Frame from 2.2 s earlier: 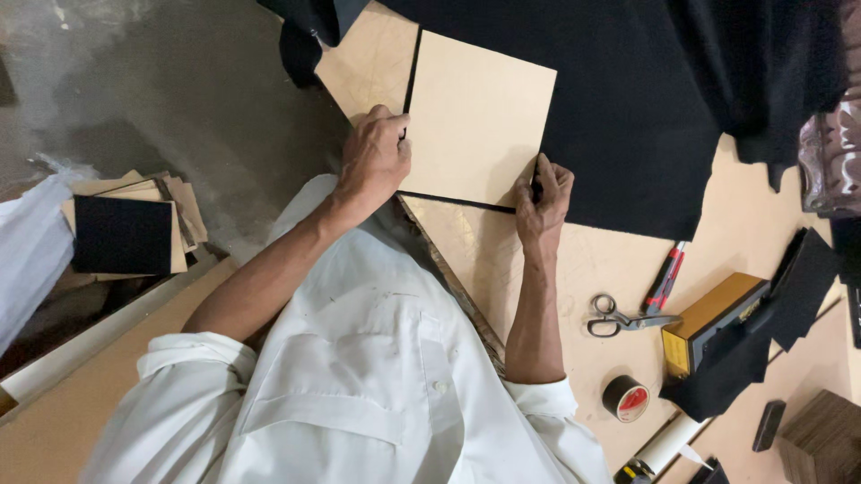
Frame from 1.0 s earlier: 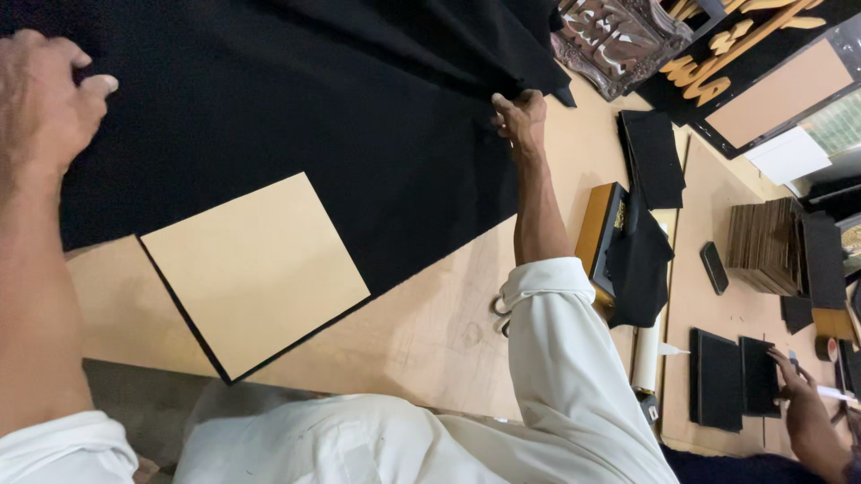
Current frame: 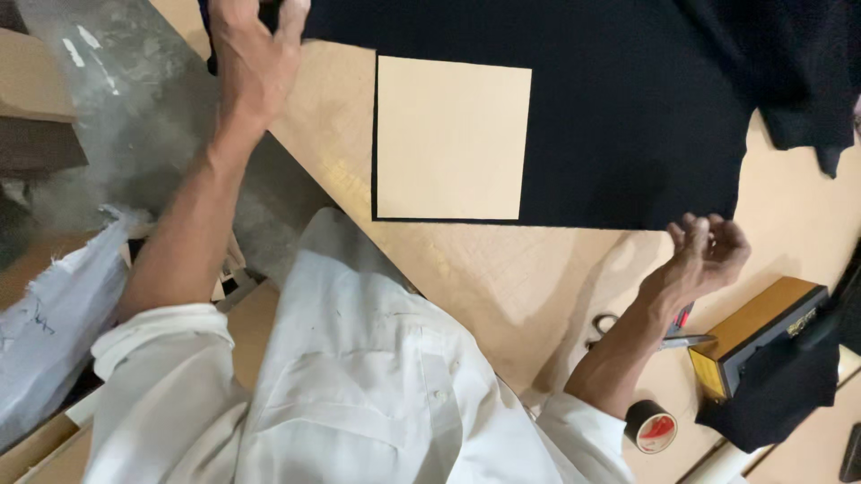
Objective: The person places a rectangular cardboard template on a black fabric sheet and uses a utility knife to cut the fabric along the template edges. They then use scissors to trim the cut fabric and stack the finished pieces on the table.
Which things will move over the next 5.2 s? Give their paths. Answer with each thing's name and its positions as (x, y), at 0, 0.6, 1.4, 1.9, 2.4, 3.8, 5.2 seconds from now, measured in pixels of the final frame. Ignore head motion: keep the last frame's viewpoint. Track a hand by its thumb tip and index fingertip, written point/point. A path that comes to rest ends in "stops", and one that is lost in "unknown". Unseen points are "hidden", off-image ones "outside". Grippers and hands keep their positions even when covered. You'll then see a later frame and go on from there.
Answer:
large black fabric sheet: (605, 81) outside stops
red and black utility knife: (682, 317) (682, 317) (689, 281) (701, 188) (432, 45) (439, 46) (576, 73)
left hand: (298, 1)/outside (354, 136)/(363, 118) (354, 135)/(370, 112) (462, 199)/(460, 122) (461, 175)/(472, 101) (455, 191)/(465, 98) (463, 205)/(496, 87)
right hand: (701, 224)/(718, 221) (456, 312)/(469, 292) (668, 307)/(707, 305) (663, 220)/(690, 195) (470, 62)/(445, 21) (498, 67)/(448, 23) (619, 112)/(599, 59)

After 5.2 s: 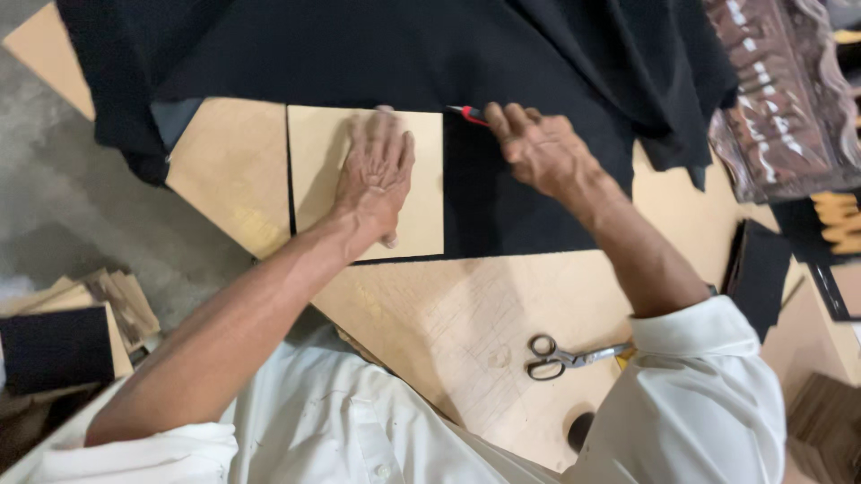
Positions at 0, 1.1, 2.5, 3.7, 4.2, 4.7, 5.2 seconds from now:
large black fabric sheet: (430, 60) (430, 60) (426, 48) (407, 52) (388, 31) (381, 45) (377, 52)
red and black utility knife: (479, 117) (453, 203) (519, 297) (532, 311) (479, 181) (453, 151) (453, 154)
left hand: (388, 247)/(407, 132) (388, 252)/(420, 132) (388, 246)/(412, 155) (391, 253)/(414, 164) (404, 152)/(471, 101) (402, 167)/(478, 111) (401, 169)/(478, 111)
right hand: (522, 149)/(497, 104) (457, 243)/(470, 203) (511, 124)/(539, 93) (521, 306)/(544, 311) (470, 197)/(482, 179) (453, 168)/(461, 158) (455, 172)/(461, 161)

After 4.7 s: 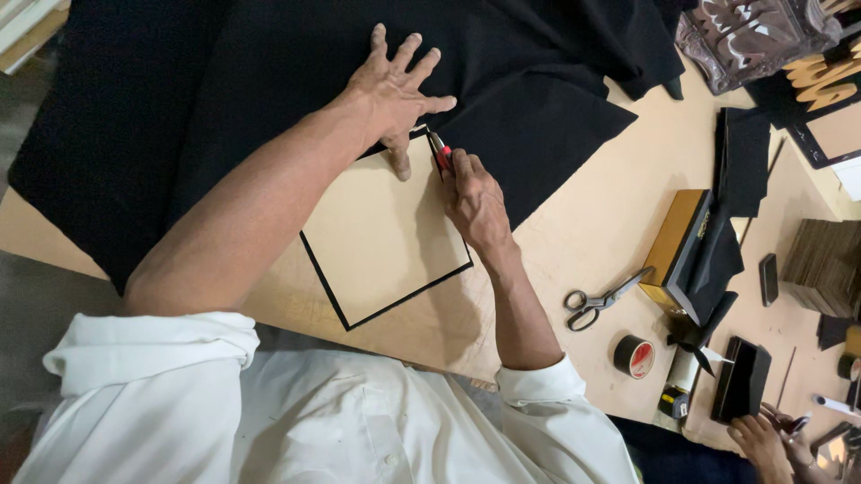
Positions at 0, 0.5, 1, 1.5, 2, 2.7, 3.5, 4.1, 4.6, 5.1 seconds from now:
beige cardboard template: (383, 229) (385, 229) (384, 228) (380, 229) (380, 229) (384, 226) (364, 231) (249, 183) (325, 228) (423, 285)
large black fabric sheet: (336, 74) (333, 81) (327, 70) (384, 58) (385, 57) (505, 52) stops
red and black utility knife: (443, 157) (442, 159) (445, 165) (521, 313) (505, 329) (532, 300) stops
black fabric square: hidden hidden hidden hidden hidden (384, 222) (418, 197) (378, 198) (501, 228) (686, 261)
left hand: (396, 184)/(449, 101) (395, 186)/(450, 101) (393, 185)/(451, 94) (369, 99)/(366, 32) (336, 72)/(333, 9) (323, 303)/(320, 262) (307, 265)/(301, 244) (198, 252)/(198, 235) unknown
right hand: (446, 171)/(450, 159) (448, 174)/(451, 161) (457, 184)/(461, 175) (512, 306)/(511, 287) (497, 329)/(511, 306) (459, 272)/(483, 252) (447, 246)/(442, 236) (418, 233)/(442, 220) (556, 226)/(581, 206) (714, 296)/(710, 293)

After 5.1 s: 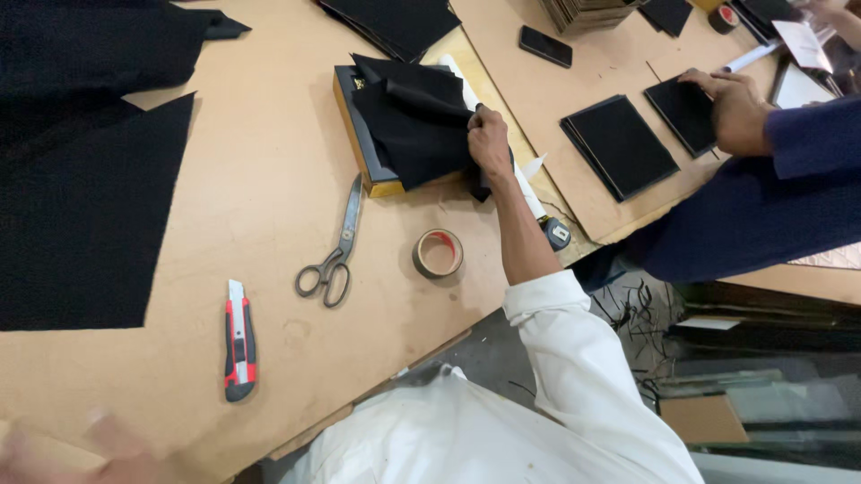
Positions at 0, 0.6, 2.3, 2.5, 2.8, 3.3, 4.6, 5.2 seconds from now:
black fabric square: (417, 124) (412, 128) (332, 73) (508, 25) (571, 11) (433, 94) (400, 114) (380, 74)
curled black fabric piece: (479, 181) (479, 181) (479, 181) (479, 181) (479, 181) (479, 181) (496, 96) (432, 126)
right hand: (476, 120)/(473, 120) (452, 139)/(446, 113) (396, 117)/(402, 112) (396, 121)/(403, 101) (393, 127)/(407, 115) (355, 163)/(352, 142) (519, 111)/(511, 89) (385, 163)/(372, 144)

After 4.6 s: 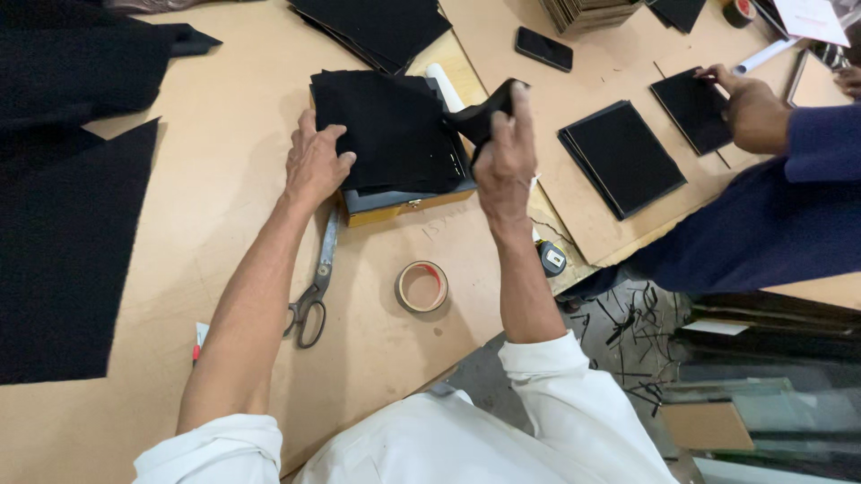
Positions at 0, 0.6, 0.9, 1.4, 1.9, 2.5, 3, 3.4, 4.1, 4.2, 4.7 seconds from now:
large black fabric sheet: (67, 181) (67, 181) (67, 181) (67, 181) (67, 181) (67, 181) (67, 181) outside outside outside outside
red and black utility knife: (199, 346) (199, 346) (199, 346) (199, 346) (199, 346) (176, 366) (217, 358) (181, 396) stops
black fabric square: (383, 130) (358, 91) (358, 91) hidden hidden hidden hidden hidden hidden hidden hidden
curled black fabric piece: (482, 118) (415, 148) (412, 157) (375, 134) (357, 143) stops
black tape roll with red core: (421, 286) (421, 286) (421, 286) (432, 135) (373, 126) stops
left hand: (354, 159)/(341, 127) (373, 131)/(346, 129) (370, 146)/(395, 119) (347, 139)/(324, 103) (263, 273)/(248, 256) outside outside outside outside outside outside
right hand: (507, 133)/(498, 111) (365, 188)/(350, 169) (410, 305)/(420, 265) (429, 181)/(437, 165) (366, 184)/(383, 151) (193, 417)/(153, 386) (210, 329)/(192, 298) (139, 331)/(113, 329) (161, 386)/(147, 390) (156, 392)/(141, 395) (161, 389)/(148, 391)

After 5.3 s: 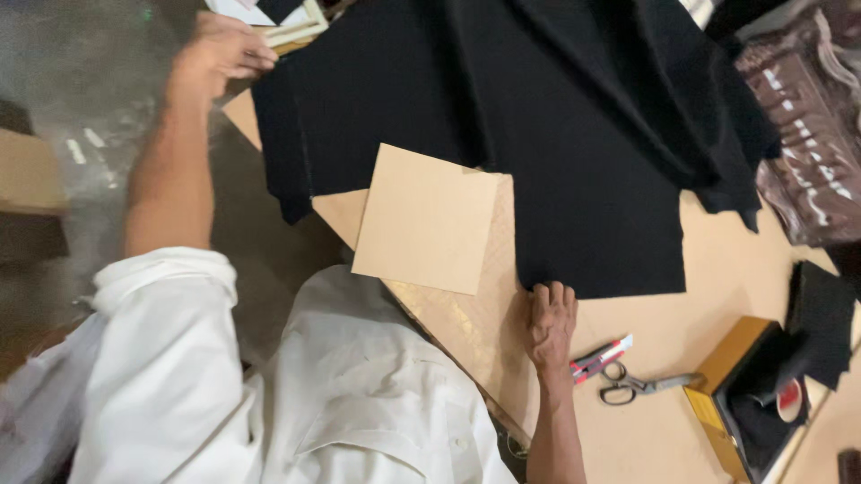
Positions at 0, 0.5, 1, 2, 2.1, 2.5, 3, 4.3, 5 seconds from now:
beige cardboard template: (425, 219) (425, 219) (401, 225) (720, 367) (690, 357) (578, 256) (539, 248) stops
large black fabric sheet: (525, 114) (486, 114) (482, 112) (547, 175) (545, 175) (541, 144) (564, 161) stops
left hand: (274, 35)/(270, 34) (281, 30)/outside (304, 70)/(277, 43) (485, 298)/(495, 294) (479, 299)/(487, 298) (476, 317)/(478, 306) (442, 269)/(446, 253) (470, 256)/(471, 250) (471, 291)/(478, 272)
right hand: (536, 301)/(535, 289) (538, 305)/(539, 293) (461, 279)/(490, 257) (732, 437)/(745, 429) (710, 423)/(723, 415) (618, 294)/(621, 281) (623, 291)/(641, 283) (589, 290)/(598, 274) (581, 293)/(587, 276)

